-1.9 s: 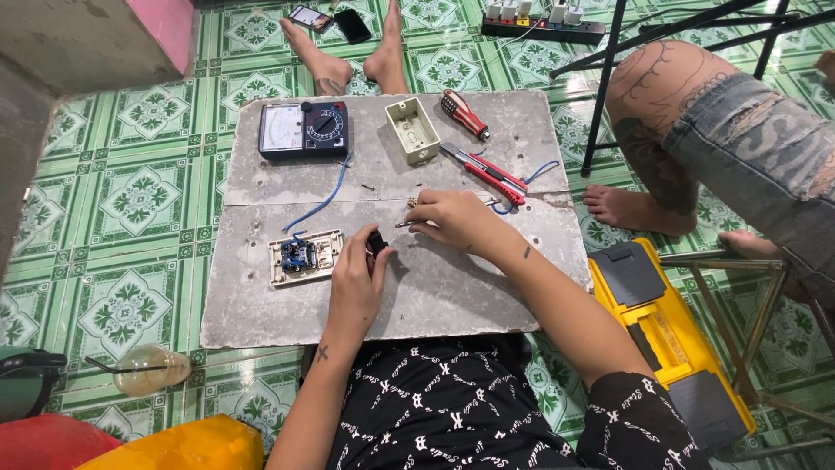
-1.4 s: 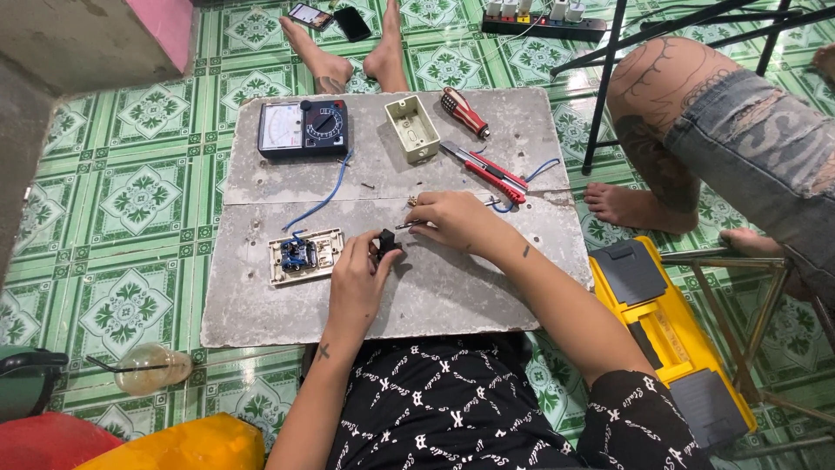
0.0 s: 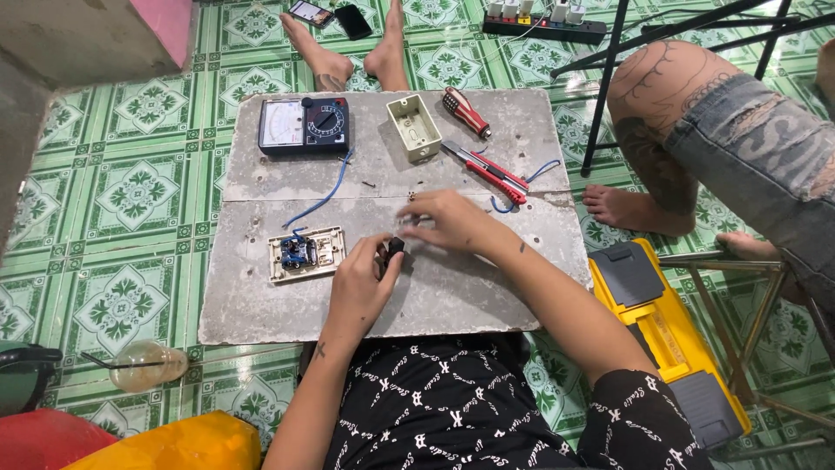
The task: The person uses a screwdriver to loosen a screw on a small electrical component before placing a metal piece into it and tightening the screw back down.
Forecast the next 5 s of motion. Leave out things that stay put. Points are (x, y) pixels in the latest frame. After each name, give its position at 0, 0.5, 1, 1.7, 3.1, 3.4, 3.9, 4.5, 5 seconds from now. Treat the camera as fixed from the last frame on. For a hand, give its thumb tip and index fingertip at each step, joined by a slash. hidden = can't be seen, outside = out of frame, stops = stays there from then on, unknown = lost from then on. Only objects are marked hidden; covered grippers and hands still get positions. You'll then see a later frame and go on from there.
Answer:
small black plastic component: (393, 248) (422, 206) (446, 185) (453, 181) stops
thin metal screwdriver shaft: (410, 222) (424, 197) (437, 174) (464, 230) hidden hidden (464, 239) hidden hidden
white socket plate with blue wires: (308, 255) (308, 255) (310, 254) (359, 244) stops
left hand: (400, 256)/(392, 240) (390, 257)/(373, 226) (300, 255)/(271, 233) (353, 245)/(346, 245) stops
right hand: (402, 234)/(398, 220) (427, 216)/(417, 200) (440, 197)/(441, 180) (389, 256)/(392, 252) (389, 254)/(387, 250) (393, 259)/(393, 252) (395, 257)/(386, 251) (388, 256)/(390, 254) (387, 256)/(395, 254)

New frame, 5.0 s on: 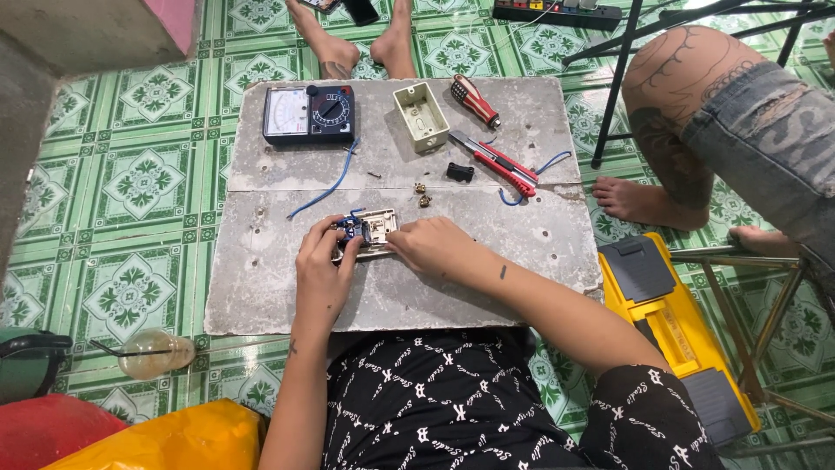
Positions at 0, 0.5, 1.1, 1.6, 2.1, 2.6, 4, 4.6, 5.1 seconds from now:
thin metal screwdriver shaft: hidden hidden hidden (469, 232) (464, 228) (464, 219) (456, 214) stops
left hand: (360, 236)/(347, 241) (360, 237)/(348, 242) (361, 237)/(349, 240) (360, 236)/(350, 240) (360, 236)/(351, 244) (368, 242)/(351, 245) (369, 244)/(348, 254) (375, 250)/(351, 255) (374, 251)/(350, 255)

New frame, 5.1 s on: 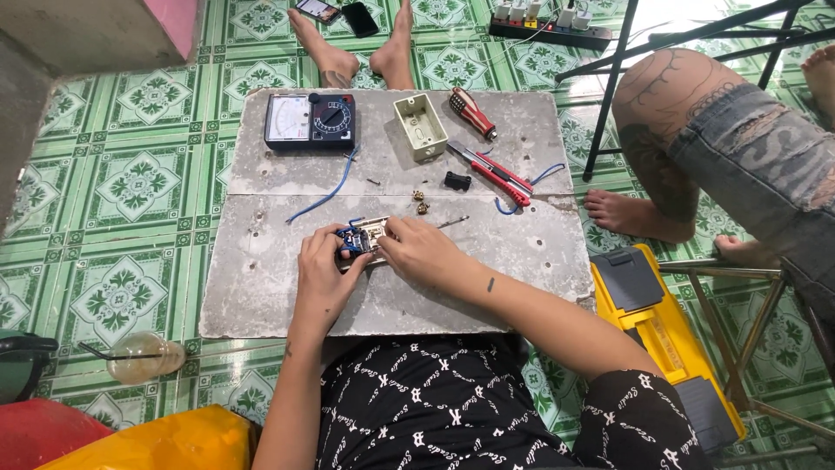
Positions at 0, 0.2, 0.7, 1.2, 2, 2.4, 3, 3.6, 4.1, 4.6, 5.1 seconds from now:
thin metal screwdriver shaft: (449, 223) (457, 234) (465, 227) (372, 240) (369, 243) stops
white socket plate with blue wires: (363, 243) (362, 243) (365, 249) (359, 262) stops
left hand: (370, 257)/(346, 260) (369, 256)/(347, 258) (364, 246)/(348, 247) (349, 247)/(340, 248) stops

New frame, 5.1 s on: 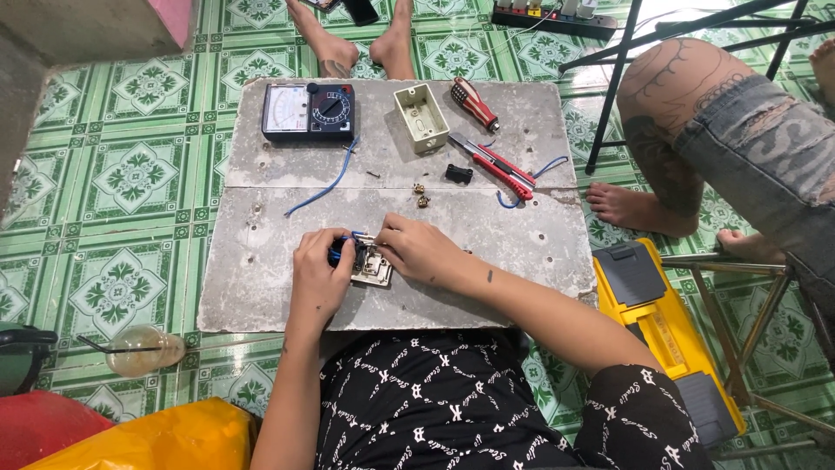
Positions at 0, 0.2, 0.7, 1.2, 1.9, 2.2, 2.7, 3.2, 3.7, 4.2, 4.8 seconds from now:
thin metal screwdriver shaft: (368, 239) (368, 240) (458, 242) (455, 231) (465, 222) (474, 222) (406, 206) (392, 227) (395, 229) (400, 227) (402, 229)
white socket plate with blue wires: (360, 260) (360, 260) (362, 258) (361, 257) (362, 258) (364, 257) (385, 255) (390, 259) stops
left hand: (349, 239)/(353, 238) (348, 240)/(352, 239) (350, 244)/(352, 244) (353, 248)/(348, 245) (358, 252)/(353, 237) (359, 265)/(361, 236) (377, 270)/(376, 241) (396, 267)/(393, 245) stops
right hand: (381, 251)/(380, 246) (380, 251)/(382, 244) (379, 247)/(382, 243) (379, 244)/(382, 242) (390, 241)/(385, 232) (392, 239)/(387, 231) (409, 210)/(396, 205) (390, 233)/(383, 224) (389, 234)/(391, 223) (397, 231)/(400, 222) (397, 231)/(401, 222)

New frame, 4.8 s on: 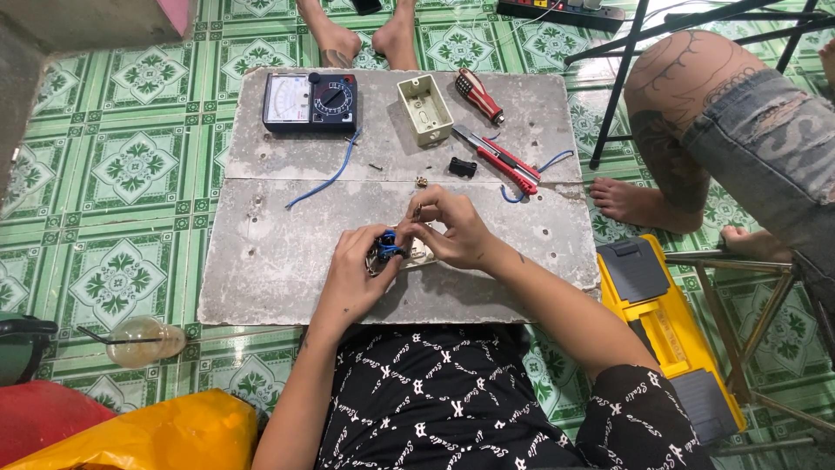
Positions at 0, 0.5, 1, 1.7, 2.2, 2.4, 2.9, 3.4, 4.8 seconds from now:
thin metal screwdriver shaft: (406, 222) (407, 223) (406, 231) (417, 212) (492, 214) (495, 217) (497, 217) (496, 217) (475, 202)
white socket plate with blue wires: (398, 249) (398, 249) (398, 250) (401, 247) (387, 231) stops
left hand: (398, 261)/(393, 237) (397, 263)/(392, 237) (395, 262)/(390, 237) (397, 260)/(394, 234) (382, 244)/(374, 216) stops
right hand: (401, 224)/(405, 215) (401, 226)/(406, 218) (395, 243)/(401, 232) (415, 218)/(398, 205) (412, 239)/(413, 238) (414, 239)/(410, 235) (416, 242)/(413, 239) (415, 239)/(414, 238) (408, 242)/(414, 237)

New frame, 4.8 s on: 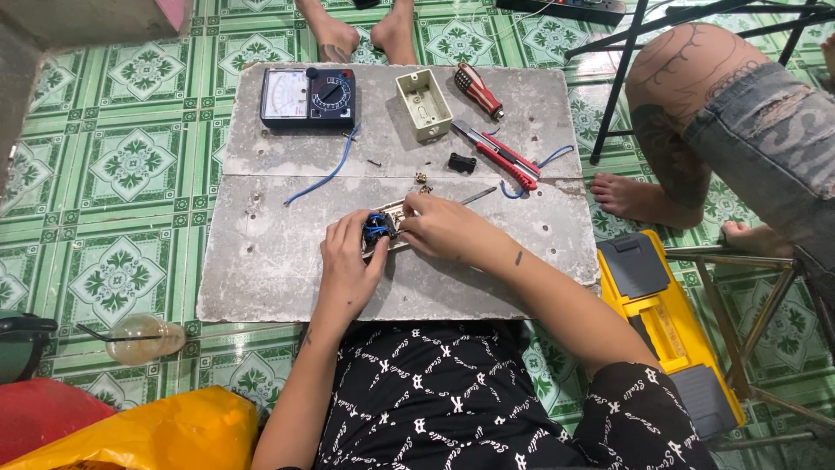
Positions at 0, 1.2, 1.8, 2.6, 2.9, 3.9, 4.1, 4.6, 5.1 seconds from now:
thin metal screwdriver shaft: (475, 197) (463, 199) (438, 211) (400, 229) (395, 228) (393, 227) (393, 227) (491, 223) (484, 212)
white socket plate with blue wires: (385, 227) (384, 228) (391, 228) (389, 251) (389, 251) (389, 249) stops
left hand: (386, 239)/(375, 214) (383, 241)/(375, 214) (386, 240)/(374, 214) (379, 257)/(383, 228) (379, 253)/(383, 229) (380, 251)/(382, 229) stops
right hand: (408, 238)/(414, 233) (402, 245)/(404, 234) (430, 216)/(435, 207) (418, 235)/(414, 230) (413, 238)/(407, 233) (413, 238)/(409, 232) (412, 236)/(408, 231) (415, 238)/(407, 233) (407, 232)/(406, 230)

